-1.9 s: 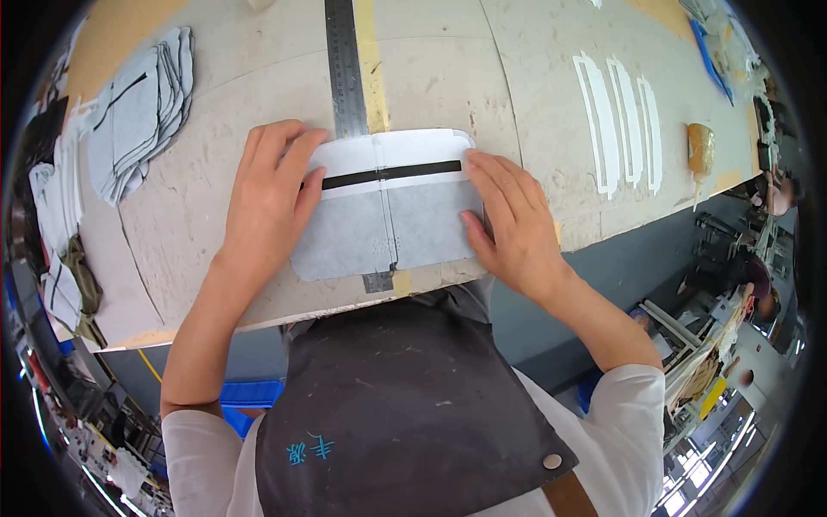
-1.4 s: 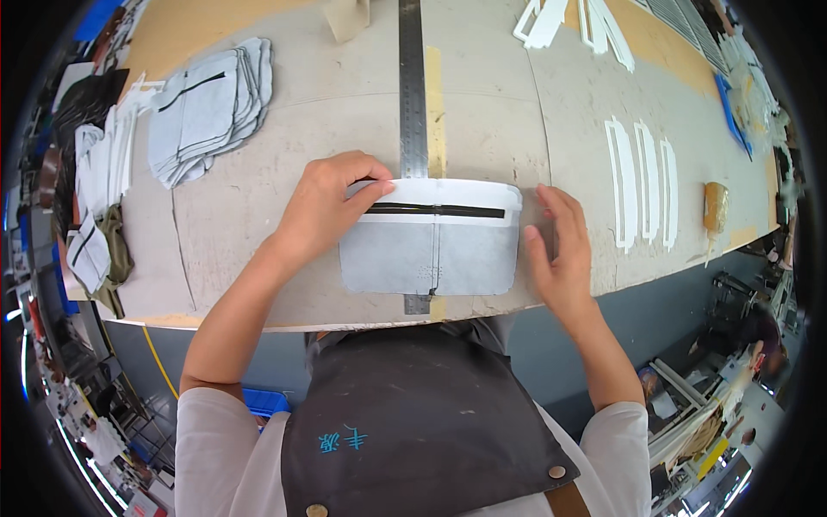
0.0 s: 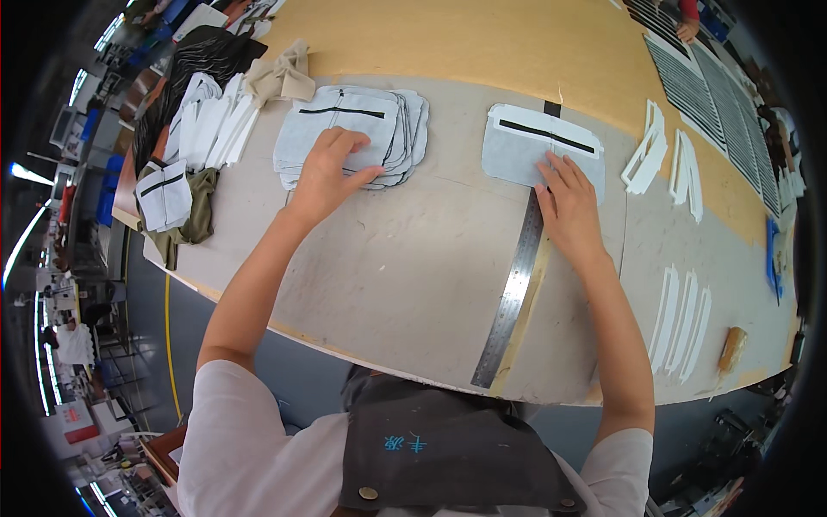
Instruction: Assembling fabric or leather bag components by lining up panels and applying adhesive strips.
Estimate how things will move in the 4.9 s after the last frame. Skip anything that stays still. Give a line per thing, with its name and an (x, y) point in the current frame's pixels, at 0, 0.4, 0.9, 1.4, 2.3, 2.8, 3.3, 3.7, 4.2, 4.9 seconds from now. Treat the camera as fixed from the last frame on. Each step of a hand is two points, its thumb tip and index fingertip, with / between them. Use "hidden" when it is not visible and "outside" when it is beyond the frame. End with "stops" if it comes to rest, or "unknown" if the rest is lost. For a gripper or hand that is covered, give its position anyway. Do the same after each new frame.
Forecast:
grey fabric panel with black slit: (336, 132) (335, 132) (322, 129) (493, 303) (516, 325) stops
left hand: (379, 175)/(369, 140) (370, 166)/(370, 147) (361, 130)/(353, 131) (497, 276)/(505, 231) (461, 265)/(439, 283) (453, 274)/(431, 279) (444, 279)/(429, 278) (497, 345)/(517, 290) (504, 356)/(528, 293) (501, 335)/(525, 284)
right hand: (540, 190)/(540, 169) (543, 246)/(544, 225) (534, 250)/(527, 231) (551, 258)/(528, 241) (591, 302)/(587, 311) (495, 342)/(516, 293) (504, 339)/(522, 294) (502, 339)/(520, 293) (500, 335)/(519, 293) (596, 359)/(624, 330)

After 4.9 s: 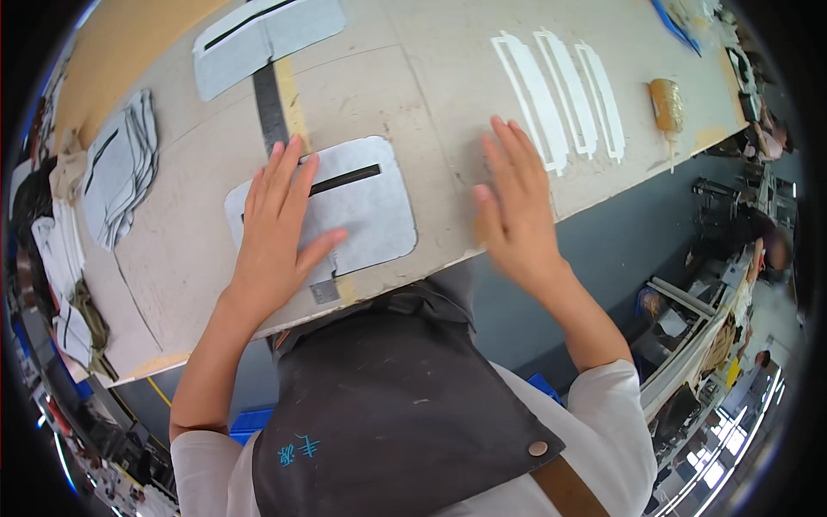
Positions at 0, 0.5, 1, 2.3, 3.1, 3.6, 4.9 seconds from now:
white slotted adhesive strip: (535, 101) (533, 93) (539, 85) (308, 183) (316, 176) stops
left hand: (341, 230)/(321, 163) (539, 181)/(550, 155) (527, 133)/(522, 128) (244, 210)/(240, 218) (250, 205)/(240, 210) (251, 203)/(243, 207) (253, 204)/(243, 215)
right hand: (477, 189)/(493, 136) (587, 178)/(557, 163) (590, 163)/(565, 148) (398, 155)/(404, 151) (401, 146)/(410, 149) (406, 141)/(415, 145) (405, 139)/(416, 142)

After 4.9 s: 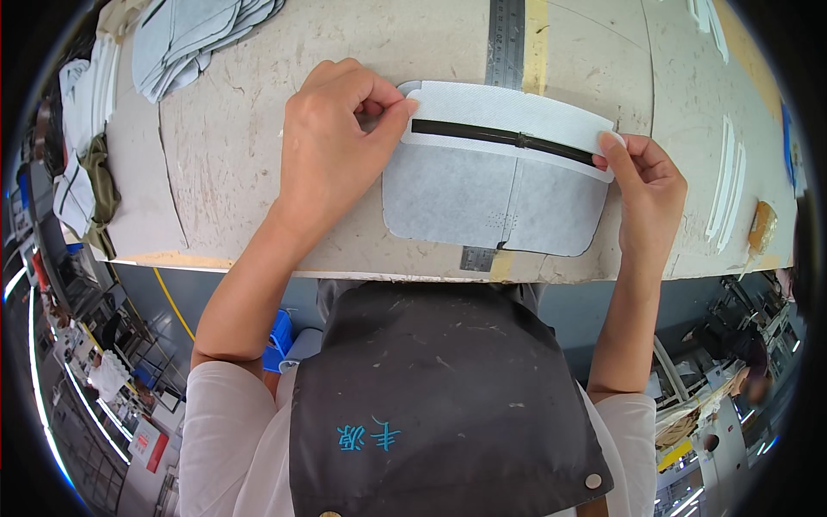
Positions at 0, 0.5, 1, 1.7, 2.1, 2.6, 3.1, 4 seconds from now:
left hand: (402, 106)/(386, 114) (403, 109)/(392, 112) (388, 106)/(377, 110) (390, 104)/(377, 103) (389, 103)/(376, 102) (383, 104)/(374, 104) (382, 108)/(371, 109) (372, 170)/(392, 142)
right hand: (603, 135)/(604, 141) (618, 142)/(614, 143) (600, 140)/(607, 144) (596, 141)/(606, 150) (593, 142)/(604, 149) (602, 182)/(603, 155) (592, 198)/(590, 165) (600, 202)/(598, 165)

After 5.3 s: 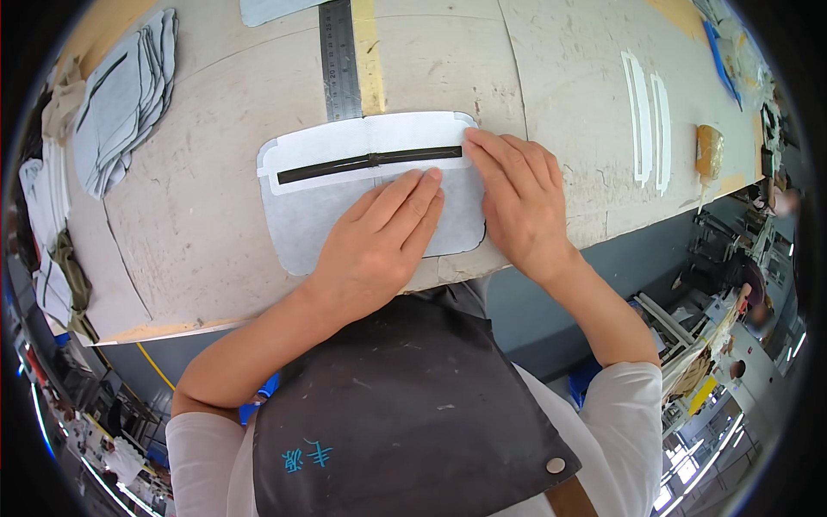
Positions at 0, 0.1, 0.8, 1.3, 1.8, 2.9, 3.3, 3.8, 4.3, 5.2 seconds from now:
white slotted adhesive strip: (370, 138) (370, 138) (370, 138) (371, 137) (372, 138) (375, 139) (375, 139) (384, 139) (390, 145) (390, 144)
left hand: (415, 228)/(430, 196) (413, 231)/(429, 194) (415, 226)/(434, 195) (390, 186)/(394, 168) (383, 187)/(382, 177) (349, 221)/(366, 188) (285, 228)/(294, 201) (374, 150)/(381, 118) (377, 135)/(373, 125) (409, 119)/(373, 125)
right hand: (488, 186)/(475, 145) (487, 187)/(472, 146) (497, 193)/(476, 154) (478, 206)/(453, 168) (465, 204)/(441, 169) (431, 212)/(399, 174) (486, 209)/(462, 176) (428, 101)/(418, 92) (421, 112)/(416, 106) (469, 184)/(455, 161)

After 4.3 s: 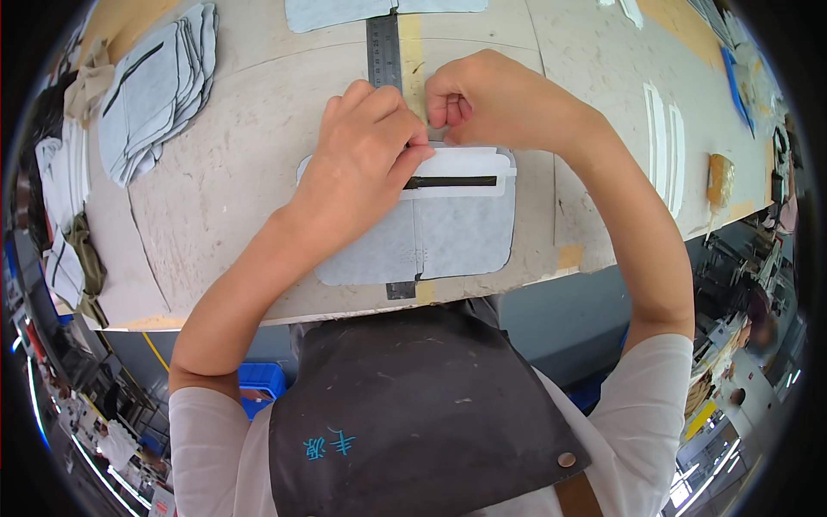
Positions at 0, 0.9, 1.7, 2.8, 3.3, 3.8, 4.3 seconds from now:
white slotted adhesive strip: (426, 162) (426, 161) (428, 155) (412, 153) stops
left hand: (414, 151)/(413, 142) (446, 138)/(411, 141) (440, 130)/(407, 132) (364, 145)/(351, 137) (399, 218)/(415, 153) (374, 236)/(374, 157) (316, 253)/(321, 188)
right hand: (456, 131)/(452, 126) (495, 203)/(485, 182) (487, 208)/(473, 173) (442, 207)/(411, 170) (438, 204)/(416, 163) (465, 216)/(455, 152) (505, 231)/(501, 179)

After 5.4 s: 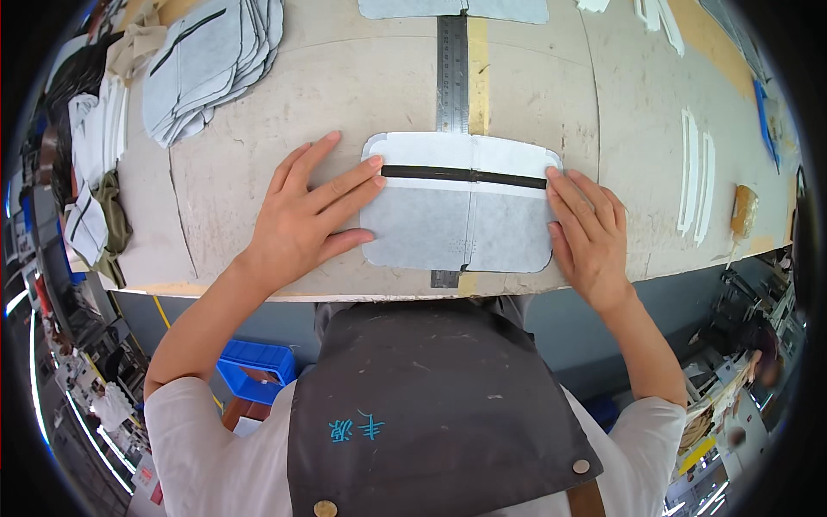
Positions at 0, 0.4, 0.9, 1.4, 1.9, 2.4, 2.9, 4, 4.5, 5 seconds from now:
grey fabric panel with black slit: (463, 203) (462, 201) (476, 2) (454, 1) stops
white slotted adhesive strip: (467, 154) (467, 152) outside outside outside outside hidden hidden hidden hidden
grey fabric panel with black slit: (191, 61) (191, 61) (191, 61) (173, 64) (430, 177) (455, 194) (465, 195) stops
left hand: (357, 232)/(374, 181) (407, 159)/(410, 109) (263, 64)/(251, 52) (225, 54)/(217, 51) (356, 119)/(345, 100) (354, 129)/(350, 149) (379, 138)/(362, 153) (372, 161)/(360, 140) (413, 227)/(401, 143) (469, 242)/(470, 155)
right hand: (558, 224)/(553, 191) (543, 188)/(551, 154) outside/(547, 4) (507, 18)/(494, 15) (507, 115)/(466, 112) (553, 145)/(558, 185) (473, 218)/(481, 154) (474, 218)/(474, 159) (470, 218)/(470, 161) (501, 216)/(523, 151)

